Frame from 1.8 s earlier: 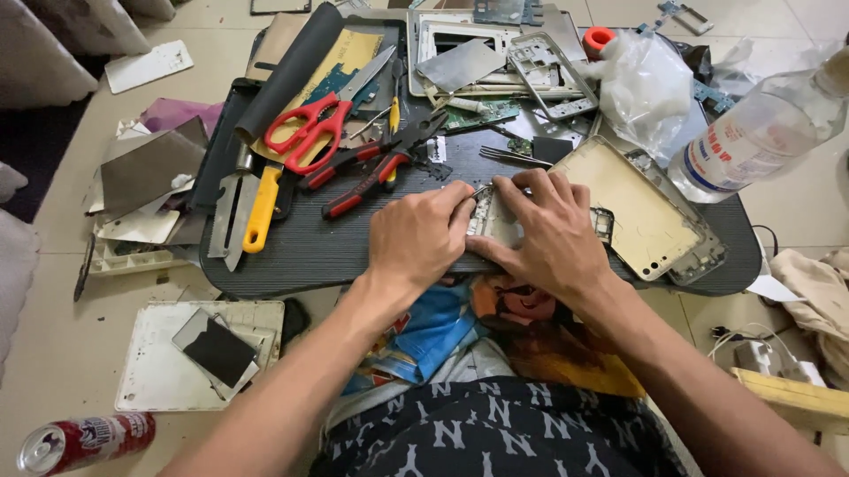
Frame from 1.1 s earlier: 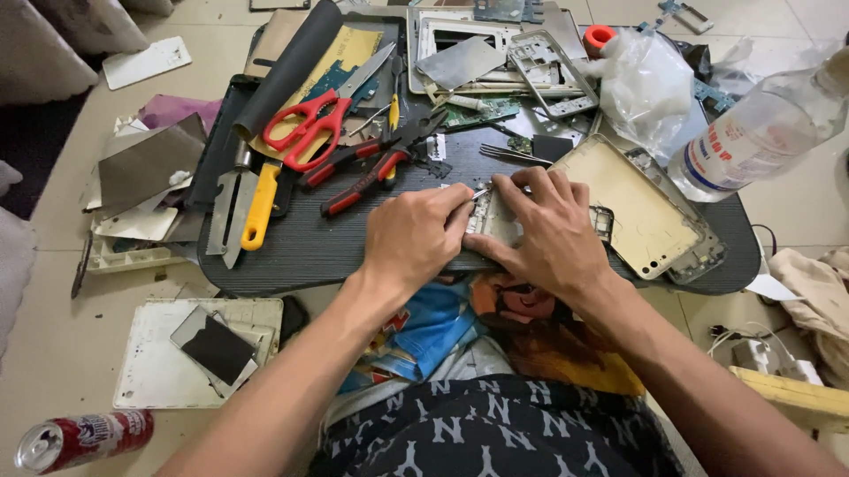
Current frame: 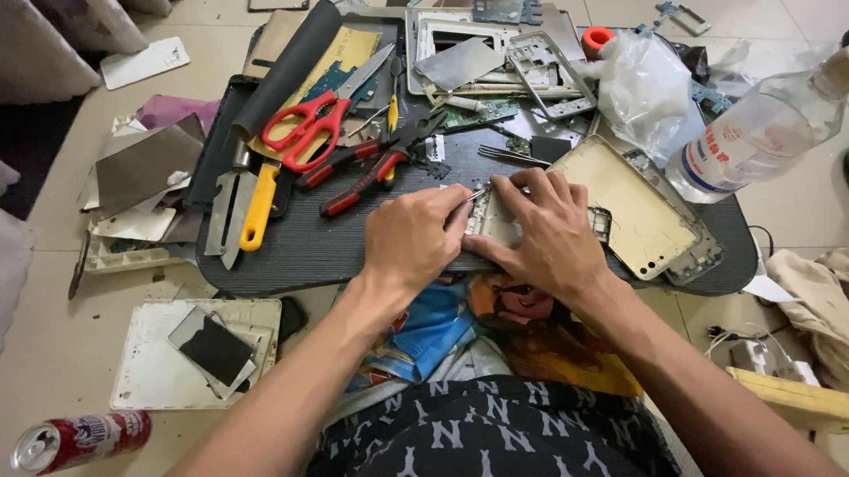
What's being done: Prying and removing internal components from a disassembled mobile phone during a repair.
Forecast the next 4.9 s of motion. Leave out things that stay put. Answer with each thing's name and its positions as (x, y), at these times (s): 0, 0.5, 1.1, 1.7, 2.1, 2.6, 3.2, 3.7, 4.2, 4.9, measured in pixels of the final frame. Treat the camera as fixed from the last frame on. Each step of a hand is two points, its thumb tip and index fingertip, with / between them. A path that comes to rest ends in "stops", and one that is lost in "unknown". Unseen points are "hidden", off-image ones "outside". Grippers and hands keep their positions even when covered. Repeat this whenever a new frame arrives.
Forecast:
metal tweezers: (464, 200) (460, 203) (458, 202) (463, 201) (457, 202) (465, 197) (466, 195) (453, 186) (459, 201) (459, 201)
left hand: (469, 206)/(463, 206) (464, 208)/(459, 205) (466, 206)/(463, 200) (468, 205)/(466, 208) (467, 207)/(466, 199) (466, 202)/(465, 205) (468, 198)/(465, 205) (458, 187)/(459, 191) (467, 205)/(468, 201) (466, 206)/(466, 201)

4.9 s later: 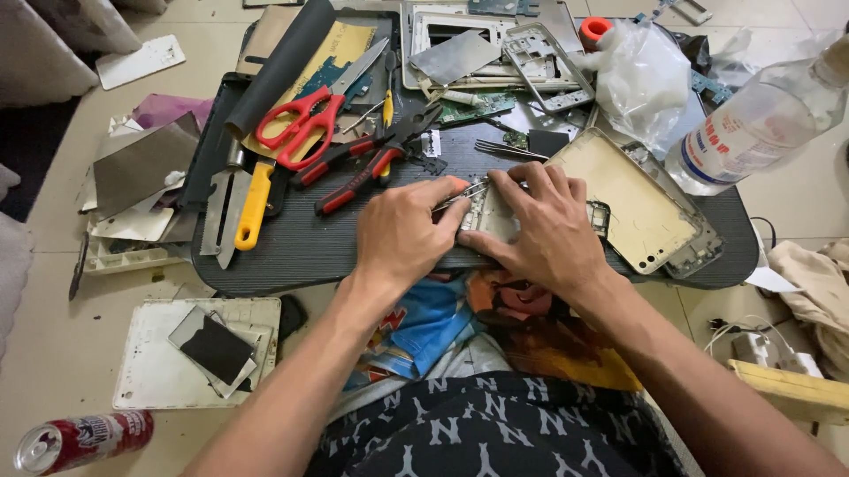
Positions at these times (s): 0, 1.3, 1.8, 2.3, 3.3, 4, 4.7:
metal tweezers: (455, 197) (456, 193) (454, 194) (456, 191) (453, 195) (445, 182) (450, 190)
left hand: (462, 202)/(462, 197) (459, 196)/(460, 193) (460, 199)/(465, 195) (459, 194)/(462, 191) (460, 202)/(464, 199) (451, 188)/(450, 174) (460, 195)/(462, 186)
right hand: (466, 234)/(494, 175) (464, 231)/(494, 175) (463, 231)/(493, 175) (463, 231)/(495, 173) (485, 199)/(496, 168) (638, 138)/(642, 185) (468, 218)/(502, 179)

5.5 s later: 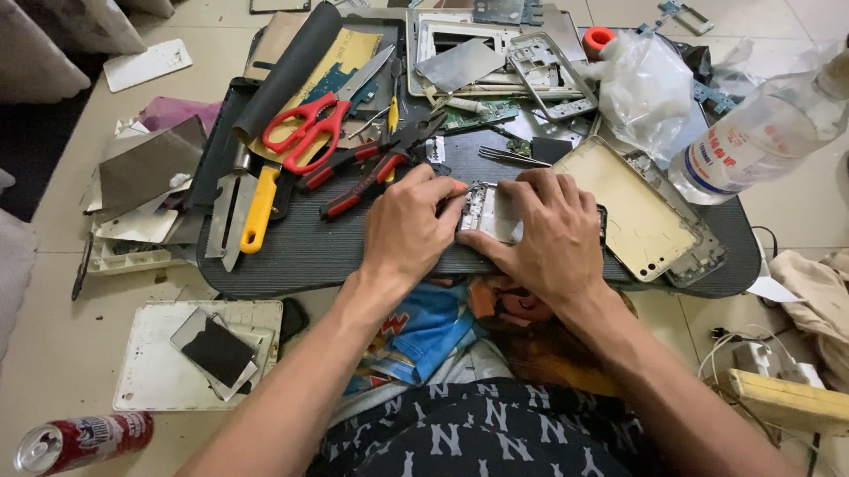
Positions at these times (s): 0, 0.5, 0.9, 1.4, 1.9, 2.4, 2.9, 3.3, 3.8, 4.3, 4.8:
left hand: (463, 200)/(465, 195) (463, 199)/(465, 195) (458, 198)/(462, 195) (461, 203)/(465, 197) (461, 200)/(464, 195) (465, 201)/(467, 197) (459, 199)/(465, 194) (462, 200)/(465, 195) (462, 202)/(466, 197) (453, 216)/(450, 208) (453, 209)/(451, 203)

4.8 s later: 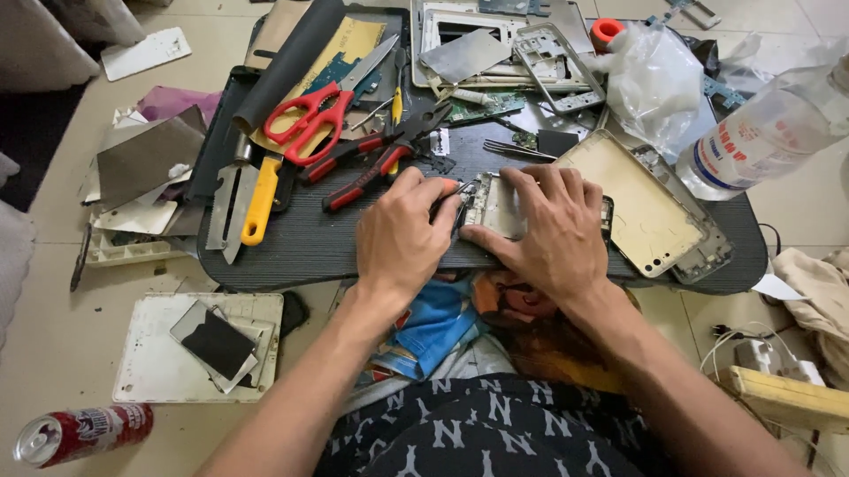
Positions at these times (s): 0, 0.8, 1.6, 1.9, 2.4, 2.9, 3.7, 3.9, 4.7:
silver phone chassis with black rim: (536, 212) (536, 212) (537, 214) (540, 214) (560, 203) (554, 234) (570, 255) (581, 264) (538, 283)
metal tweezers: (448, 197) (451, 196) (437, 171) (434, 179) (431, 184) (416, 181) (405, 179) stops
small thin screwdriver: (456, 227) (456, 227) (456, 227) (456, 227) (447, 216) (391, 210) hidden hidden (479, 160)
double-edge razor blade: (459, 191) (459, 191) (459, 191) (459, 191) (459, 191) (481, 160) stops
left hand: (456, 201)/(454, 195) (458, 199)/(460, 195) (437, 175)/(436, 169) (430, 191)/(426, 168) (442, 223)/(444, 209) (457, 169)/(460, 169) (470, 170)/(477, 167) (484, 200)/(492, 190) (472, 165)/(480, 162)
right hand: (466, 228)/(505, 171) (465, 228)/(503, 174) (465, 232)/(506, 174) (462, 229)/(506, 174) (482, 225)/(528, 147) (473, 254)/(517, 182) (499, 259)/(557, 197) (517, 265)/(575, 220) (486, 273)/(546, 217)

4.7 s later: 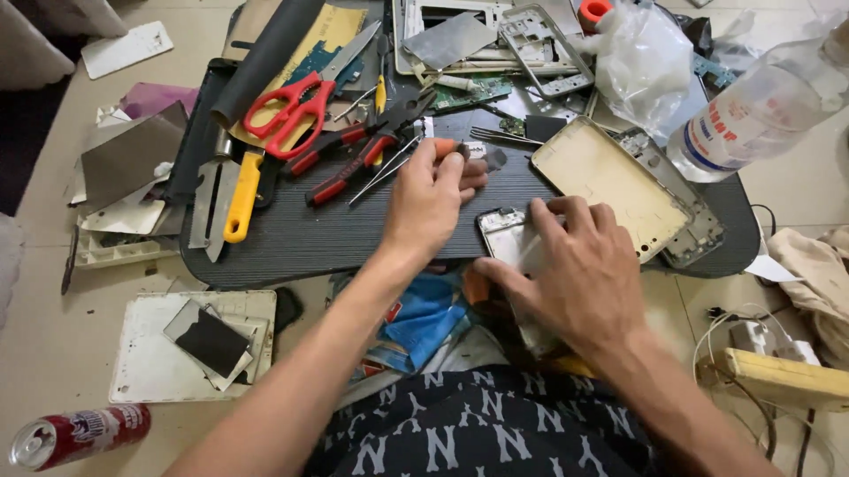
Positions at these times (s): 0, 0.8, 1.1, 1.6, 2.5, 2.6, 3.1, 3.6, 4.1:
silver phone chassis with black rim: (528, 276) (517, 228) (520, 227) (518, 225) stops
double-edge razor blade: (472, 150) (458, 135) stops
left hand: (457, 157)/(466, 153) (442, 203)/(435, 204) (439, 197)/(436, 201) (436, 200)/(431, 205) (452, 204)/(438, 203) (452, 208)/(438, 206) (452, 202)/(441, 203) (444, 200)/(438, 199) (453, 198)/(445, 201)
right hand: (475, 267)/(535, 208) (451, 256)/(479, 187) (451, 257)/(485, 192) (450, 250)/(490, 190) (456, 246)/(488, 191) (453, 244)/(487, 191) (455, 246)/(489, 190) (450, 244)/(487, 192) (462, 245)/(488, 192)

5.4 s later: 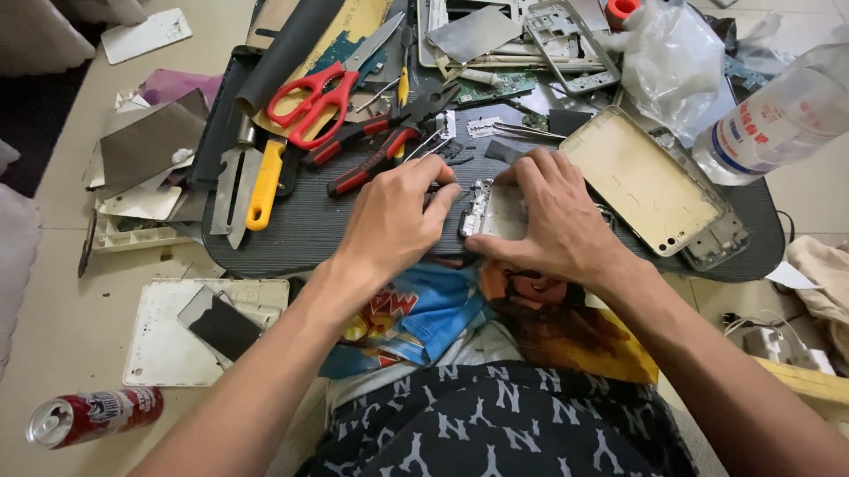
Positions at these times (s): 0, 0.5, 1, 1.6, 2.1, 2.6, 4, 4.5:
small thin screwdriver: (435, 193) (432, 194) (439, 197) (436, 197) (445, 198) (442, 198) (465, 182) (466, 178)
left hand: (448, 189)/(451, 189) (440, 196)/(442, 198) (442, 198)/(441, 201) (444, 201)/(440, 203) (443, 189)/(435, 195) (450, 191)/(436, 198) (459, 184)/(450, 192) (457, 175)/(451, 185)
right hand: (466, 244)/(501, 184) (463, 263)/(496, 195) (461, 268)/(497, 196) stops

